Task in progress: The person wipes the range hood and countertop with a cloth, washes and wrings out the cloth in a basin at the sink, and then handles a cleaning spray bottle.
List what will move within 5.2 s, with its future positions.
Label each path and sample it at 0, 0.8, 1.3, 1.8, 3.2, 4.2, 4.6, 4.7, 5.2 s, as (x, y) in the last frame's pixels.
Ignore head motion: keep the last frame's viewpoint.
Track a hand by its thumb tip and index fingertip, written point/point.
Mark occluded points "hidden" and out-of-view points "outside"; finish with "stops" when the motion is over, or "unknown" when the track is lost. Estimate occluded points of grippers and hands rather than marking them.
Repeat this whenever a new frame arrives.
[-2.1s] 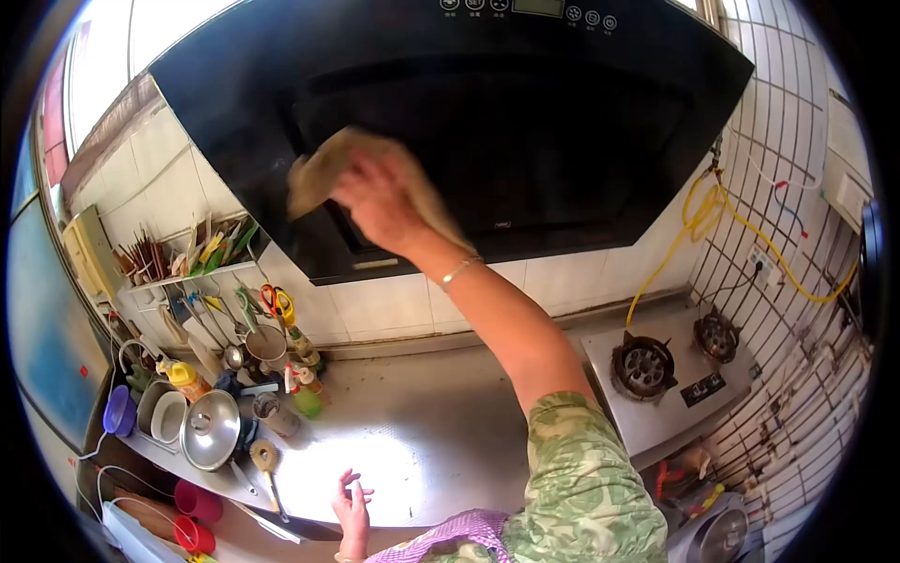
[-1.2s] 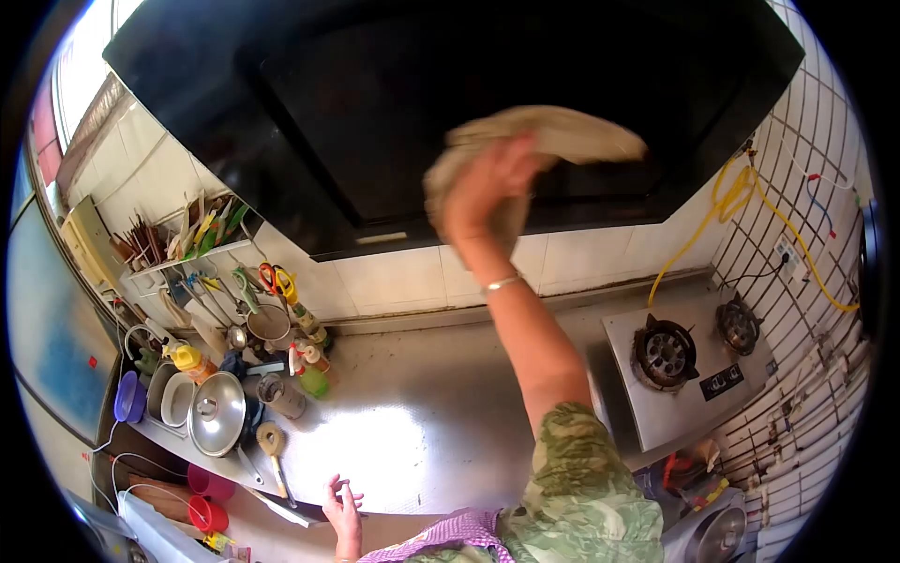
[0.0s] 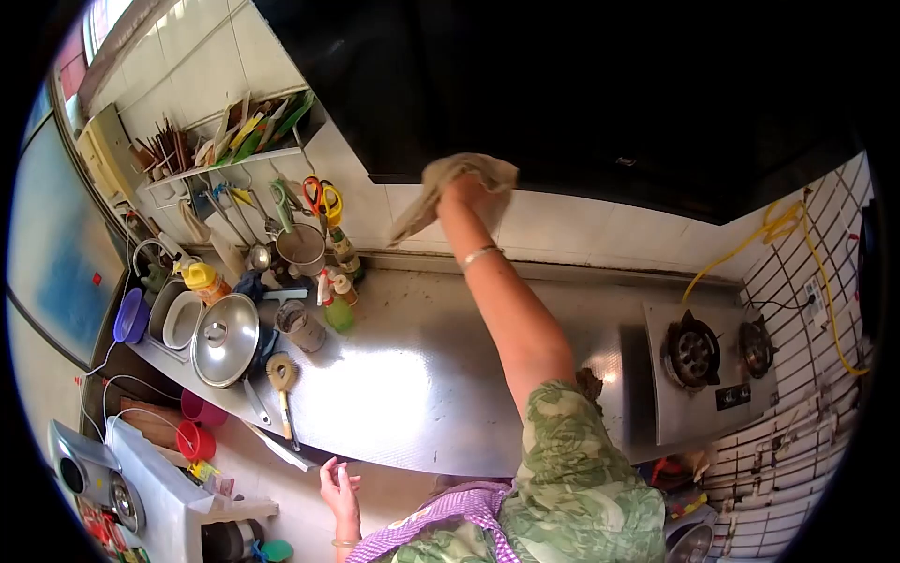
beige cleaning cloth: (461, 183) hidden outside hidden (675, 234) (381, 408) (426, 395) (435, 383) (514, 356)
left hand: (341, 469)/(334, 458) (325, 452)/(319, 442) (366, 428)/(354, 412) (416, 413)/(405, 397) (436, 449)/(428, 439) (334, 423)/(342, 409) (380, 400)/(378, 382) (397, 393)/(395, 374) (467, 374)/(464, 361)

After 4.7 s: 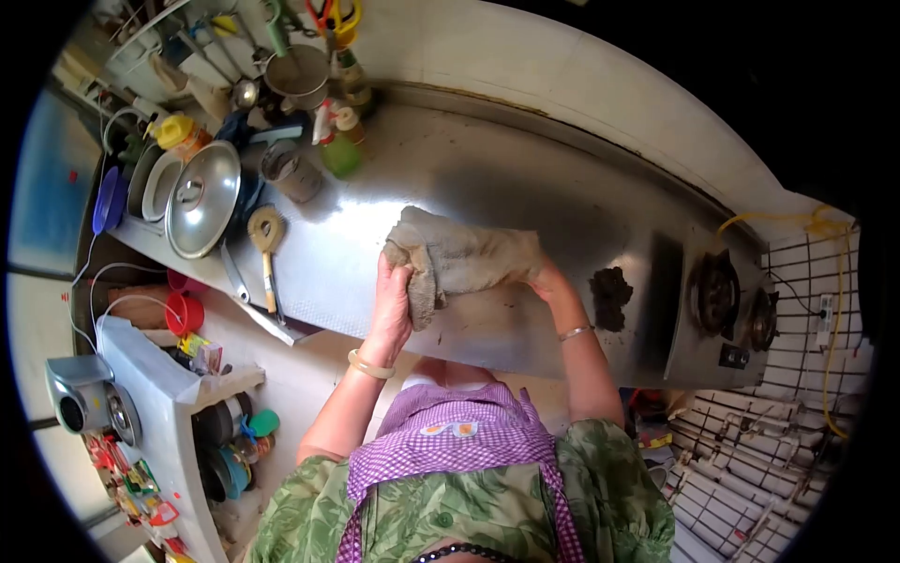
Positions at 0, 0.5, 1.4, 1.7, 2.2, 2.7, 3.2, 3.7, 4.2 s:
beige cleaning cloth: (458, 256) (556, 238) (508, 137) (441, 99) (396, 160) (408, 277) (473, 291) (428, 267) (430, 262)
dark steel wool scourer: (609, 298) (609, 298) (609, 298) (609, 298) (609, 298) (609, 298) (563, 280) (625, 327) (606, 265)
left hand: (411, 269)/(410, 241) (501, 251)/(498, 233) (384, 269)/(363, 244) (381, 268)/(359, 245) (382, 269)/(352, 248) (408, 309)/(382, 271) (453, 328)/(456, 293) (417, 295)/(405, 267) (422, 293)/(410, 263)
right hand: (512, 246)/(500, 244) (570, 239)/(569, 221) (526, 128)/(531, 121) (436, 97)/(441, 81) (396, 189)/(384, 176) (446, 296)/(437, 282) (564, 286)/(572, 268) (612, 326)/(616, 321) (614, 266)/(619, 261)

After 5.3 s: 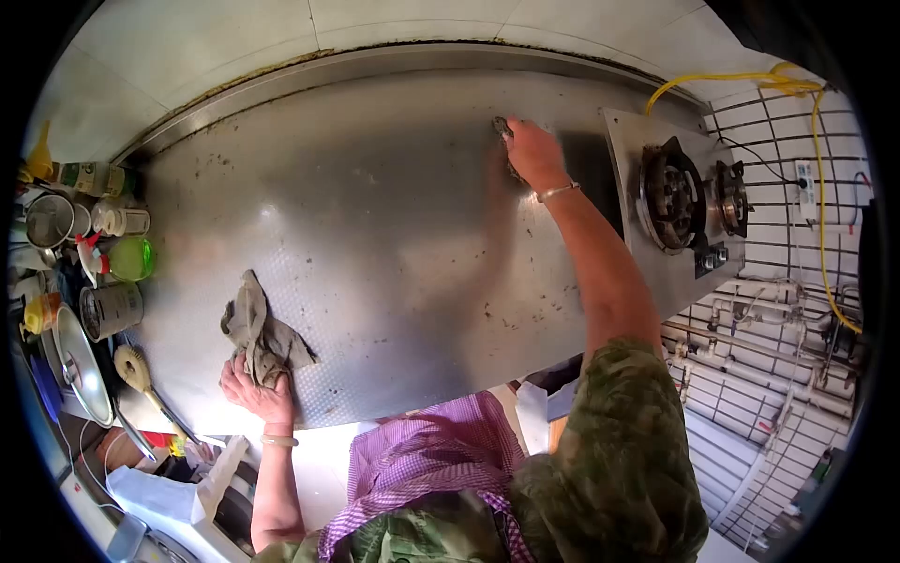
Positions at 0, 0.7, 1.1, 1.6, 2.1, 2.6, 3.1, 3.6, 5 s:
beige cleaning cloth: (260, 335) (261, 333) (263, 334) (265, 335) (264, 338) (259, 338) (185, 376) (193, 378) (230, 141)
dark steel wool scourer: (506, 138) (509, 161) (577, 281) (503, 319) (554, 282) (443, 325) (333, 407) (369, 306) (266, 465)
left hand: (279, 370)/(241, 354) (280, 370)/(241, 354) (279, 370)/(243, 352) (280, 368)/(244, 352) (281, 373)/(243, 354) (280, 373)/(245, 350) (196, 387)/(175, 386) (212, 396)/(187, 390) (263, 467)/(240, 454)
right hand: (507, 152)/(513, 144) (505, 169)/(511, 163) (570, 284)/(578, 277) (535, 330)/(536, 317) (539, 306)/(539, 296) (438, 353)/(433, 341) (340, 418)/(333, 409) (338, 337)/(344, 317) (240, 150)/(243, 139)

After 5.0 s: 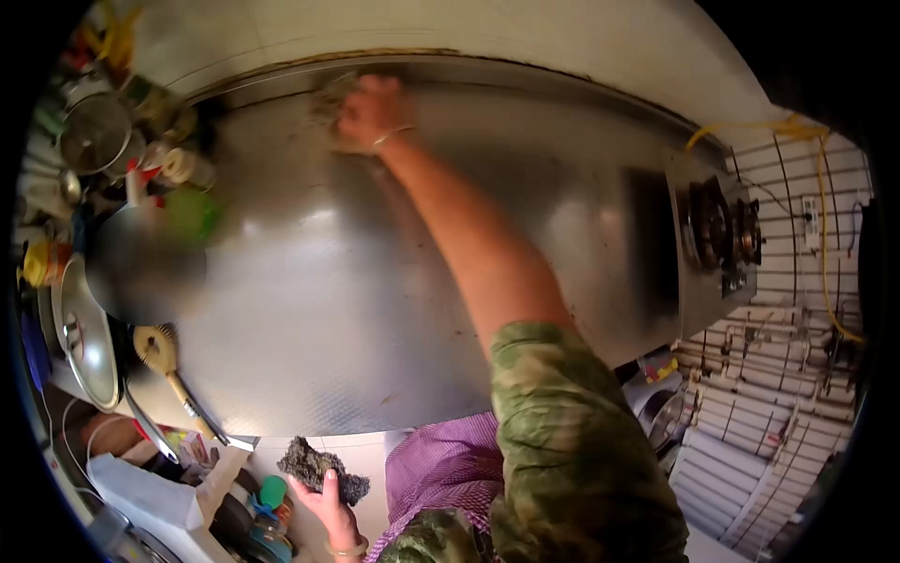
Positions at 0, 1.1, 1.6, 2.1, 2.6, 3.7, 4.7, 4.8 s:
beige cleaning cloth: (345, 110) (626, 314) (368, 388) (346, 368) (251, 438) (272, 391) (37, 372) (37, 354)
dark steel wool scourer: (322, 472) (364, 490) (312, 525) outside outside (122, 493) (45, 365) hidden
left hand: (329, 473)/(294, 459) (375, 489)/(347, 465) (322, 525)/(291, 501) (297, 562)/(287, 552) outside/(230, 554) (110, 490)/(114, 479) (46, 369)/(44, 365) (46, 352)/(46, 348)
right hand: (354, 121)/(359, 112) (596, 322)/(618, 309) (393, 418)/(383, 396) (368, 407)/(362, 393) (278, 464)/(269, 454) (268, 386)/(272, 370) unknown

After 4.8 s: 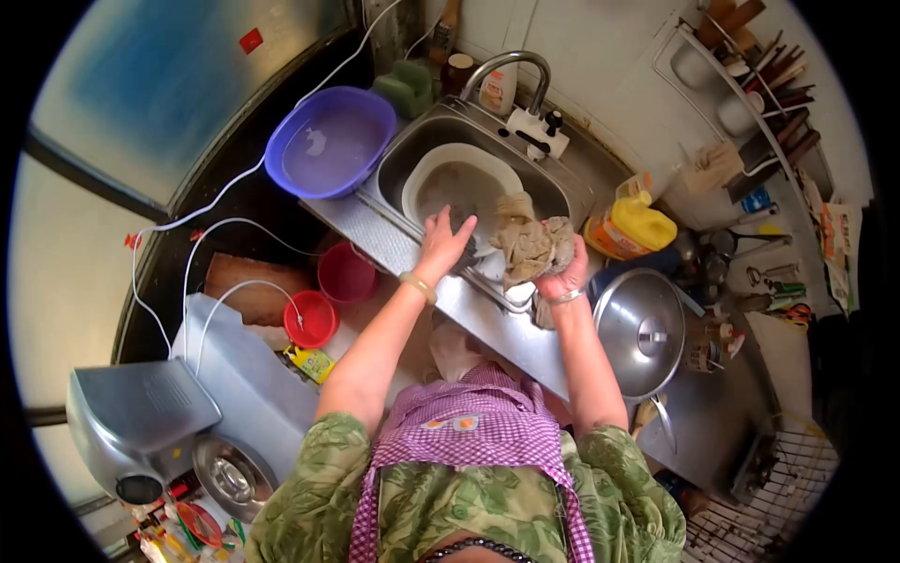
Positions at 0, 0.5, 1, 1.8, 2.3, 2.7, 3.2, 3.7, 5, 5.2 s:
beige cleaning cloth: (532, 246) (461, 195) (464, 192) (462, 170) (454, 156) (460, 128) (463, 159) (457, 196) (440, 157) (462, 126)
left hand: (469, 226)/(444, 209) (458, 176)/(453, 170) (453, 202)/(455, 190) (460, 130)/(464, 136) (436, 103)/(442, 109) (428, 91)/(429, 98) (443, 136)/(436, 134) (441, 213)/(454, 185) (448, 121)/(449, 106) (450, 120)/(452, 105)
right hand: (571, 233)/(548, 224) (493, 201)/(491, 198) (474, 203)/(487, 183) (484, 191)/(486, 178) (494, 182)/(500, 172) (472, 188)/(476, 180) (489, 167)/(491, 166) (471, 197)/(478, 193) (473, 209)/(477, 191) (465, 215)/(470, 194)

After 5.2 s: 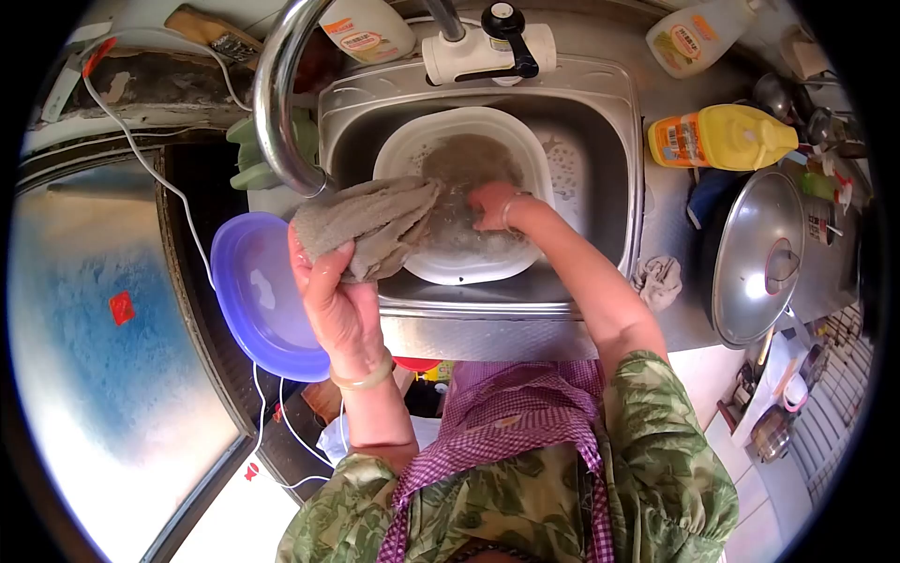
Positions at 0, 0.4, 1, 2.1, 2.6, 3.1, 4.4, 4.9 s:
beige cleaning cloth: (368, 225) (411, 188) (425, 214) (463, 173) (469, 161) (424, 193) (433, 204) (453, 176)
left hand: (343, 252)/(317, 205) (356, 215)/(351, 185) (407, 184)/(426, 172) (445, 194)/(407, 171) (454, 194)/(430, 166) (429, 201)/(402, 162) (427, 192)/(440, 184) (446, 190)/(418, 186)
right hand: (479, 218)/(463, 180) (465, 178)/(470, 156) (426, 237)/(424, 209) (474, 173)/(483, 148) (484, 136)/(476, 136) (447, 220)/(430, 169) (430, 192)/(445, 179) (466, 173)/(477, 152)

